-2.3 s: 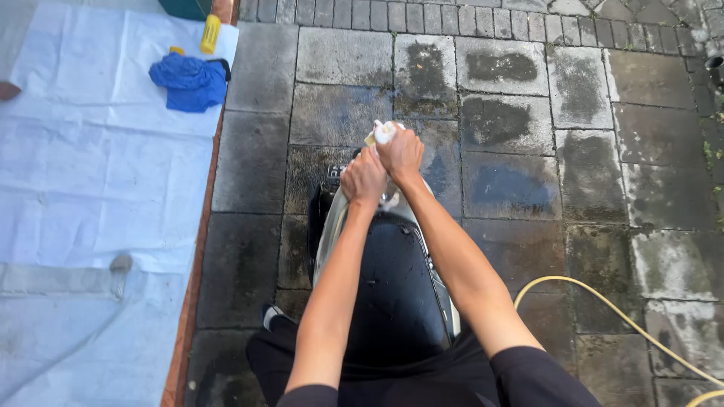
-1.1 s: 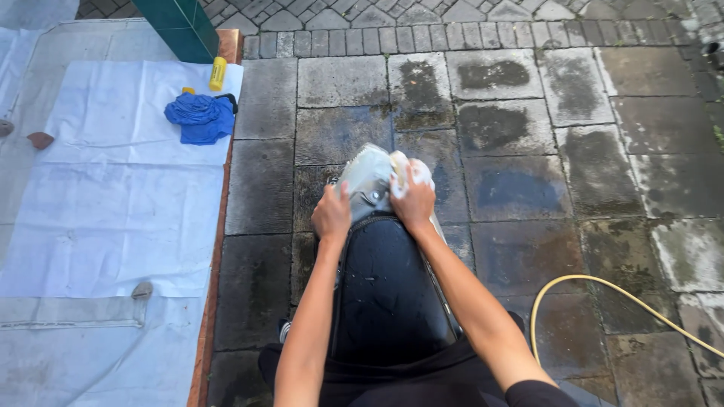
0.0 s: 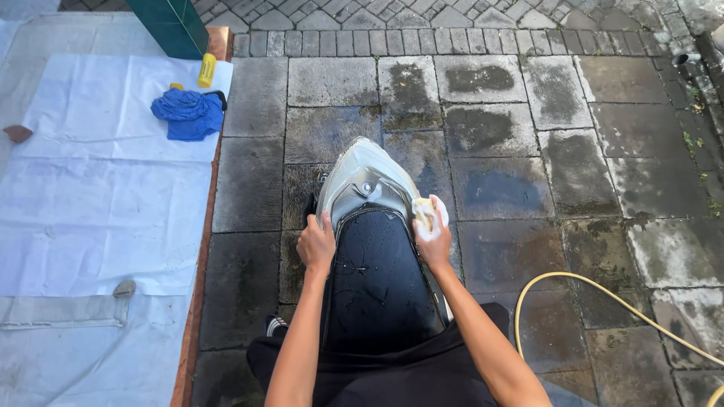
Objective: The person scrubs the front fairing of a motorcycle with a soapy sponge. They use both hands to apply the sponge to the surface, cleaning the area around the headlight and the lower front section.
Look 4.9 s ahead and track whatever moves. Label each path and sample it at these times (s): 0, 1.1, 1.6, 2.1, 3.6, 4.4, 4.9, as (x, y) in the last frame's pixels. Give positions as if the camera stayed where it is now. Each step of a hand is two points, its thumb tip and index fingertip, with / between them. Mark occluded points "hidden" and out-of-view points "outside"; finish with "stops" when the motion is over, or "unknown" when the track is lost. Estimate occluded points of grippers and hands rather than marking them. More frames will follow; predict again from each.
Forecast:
soapy yellow sponge: (429, 213) (414, 173) (432, 206) (403, 169) (428, 194) (393, 152) (437, 210)
left hand: (326, 213)/(322, 227) (368, 151)/(357, 157) (318, 214)/(322, 226) (340, 167)/(345, 177) (312, 197)/(324, 215) (353, 149)/(357, 165) (314, 204)/(329, 215)
right hand: (412, 220)/(422, 209) (403, 167)/(413, 176) (424, 198)/(429, 207) (389, 163)/(397, 170) (422, 188)/(425, 191) (385, 147)/(389, 148) (435, 207)/(434, 205)

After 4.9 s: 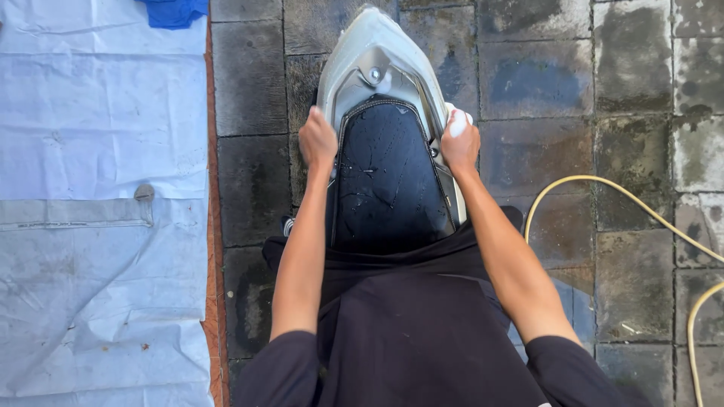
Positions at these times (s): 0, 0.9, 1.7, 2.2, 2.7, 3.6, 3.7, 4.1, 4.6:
soapy yellow sponge: (455, 119) (391, 47) (447, 126) (416, 57) (403, 57) (442, 105) (433, 82) (393, 39) (421, 62)
left hand: (311, 112)/(330, 125) (365, 42)/(370, 61) (301, 123)/(323, 145) (339, 53)/(344, 75) (349, 54)/(354, 73) (305, 112)/(327, 126) (310, 88)/(332, 104) (361, 30)/(358, 47) (321, 80)/(331, 96)
right hand: (453, 115)/(452, 113) (384, 41)/(388, 42) (445, 116)/(440, 122) (407, 52)/(412, 62) (390, 57)/(403, 64) (440, 97)/(438, 110) (429, 76)/(430, 88) (380, 35)/(386, 48) (416, 52)/(422, 67)

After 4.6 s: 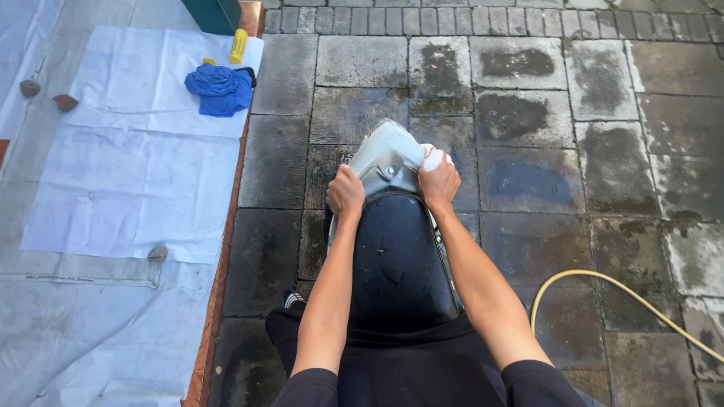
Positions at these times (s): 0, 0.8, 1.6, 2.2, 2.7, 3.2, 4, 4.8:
soapy yellow sponge: (432, 158) (438, 169) (424, 131) (454, 189) (430, 152) (406, 130) (458, 196) (411, 137)
left hand: (348, 167)/(355, 181) (341, 167)/(351, 184) (361, 146)/(364, 161) (331, 183)/(341, 194) (351, 149)/(354, 164) (379, 127)/(377, 145) (334, 191)/(344, 202) (386, 137)/(385, 151)
right hand: (428, 151)/(433, 163) (435, 167)/(438, 176) (412, 126)/(418, 138) (452, 181)/(451, 196) (424, 146)/(425, 155) (394, 124)/(402, 137) (458, 186)/(452, 198) (400, 128)/(407, 141)

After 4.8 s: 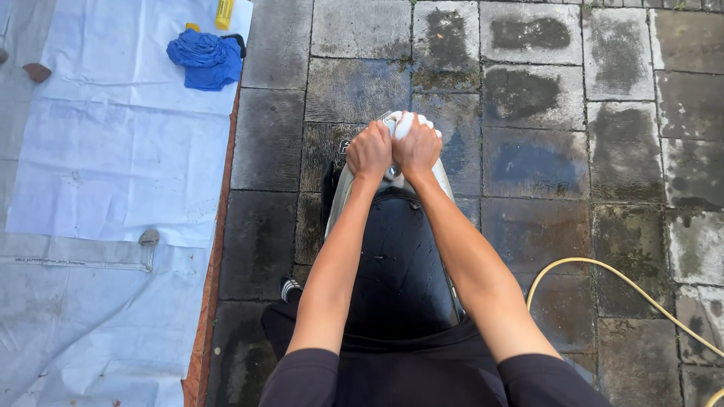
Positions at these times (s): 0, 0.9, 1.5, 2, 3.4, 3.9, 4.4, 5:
soapy yellow sponge: (409, 124) (451, 177) (431, 132) (405, 117) (404, 103) (436, 156) (450, 166) (415, 95)
left hand: (382, 123)/(380, 138) (321, 166)/(335, 180) (363, 128)/(352, 136) (381, 122)/(372, 127) (373, 111)/(371, 118) (336, 155)/(340, 164) (324, 162)/(333, 178) (392, 103)/(391, 118)
right hand: (398, 114)/(405, 128) (451, 168)/(447, 184) (402, 146)/(415, 130) (386, 117)/(397, 100) (392, 106)/(403, 99) (430, 150)/(433, 158) (448, 156)/(445, 168) (402, 88)/(415, 96)

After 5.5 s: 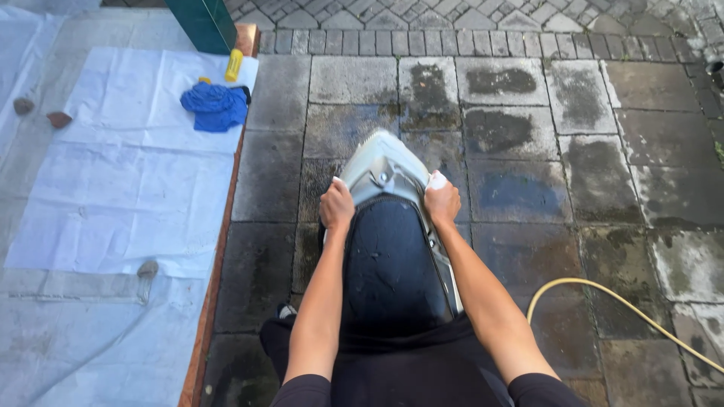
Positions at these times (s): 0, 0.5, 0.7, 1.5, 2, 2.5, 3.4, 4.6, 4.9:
soapy yellow sponge: (437, 181) (444, 203) (431, 179) (432, 154) (442, 191) (419, 157) (429, 157) (392, 136) (402, 143)
left hand: (338, 181)/(346, 193) (324, 197)/(335, 213) (340, 175)/(347, 191) (351, 166)/(359, 179) (324, 186)/(336, 199) (351, 149)/(350, 158) (345, 175)/(346, 184) (373, 134)/(371, 150) (361, 147)/(363, 159)
right hand: (432, 172)/(432, 186) (443, 196)/(441, 204) (427, 175)/(426, 178) (427, 148)/(429, 161) (439, 184)/(436, 194) (414, 152)/(417, 160) (425, 151)/(423, 164) (377, 131)/(392, 141) (391, 136)/(397, 144)

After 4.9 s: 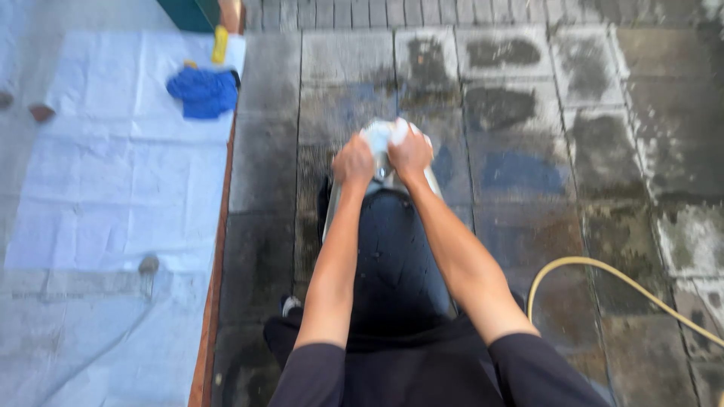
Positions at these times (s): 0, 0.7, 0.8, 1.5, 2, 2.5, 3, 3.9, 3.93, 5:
soapy yellow sponge: (403, 132) (445, 184) (446, 186) (381, 122) (436, 163) (449, 189) (422, 147) (380, 133) (383, 132) (330, 193)
left hand: (360, 138)/(362, 149) (319, 184)/(332, 197) (322, 184)/(336, 200) (365, 125)/(366, 138) (343, 155)/(344, 166) (335, 183)/(337, 194) (345, 172)/(343, 184) (402, 144)/(369, 114) (406, 142)/(370, 111) (339, 181)/(336, 187)
right hand: (391, 126)/(397, 132) (444, 175)/(441, 183) (447, 180)/(443, 188) (369, 124)/(380, 113) (435, 154)/(434, 165) (446, 191)/(444, 192) (399, 155)/(403, 153) (394, 157)/(418, 126) (399, 158)/(420, 130) (405, 161)/(424, 144)

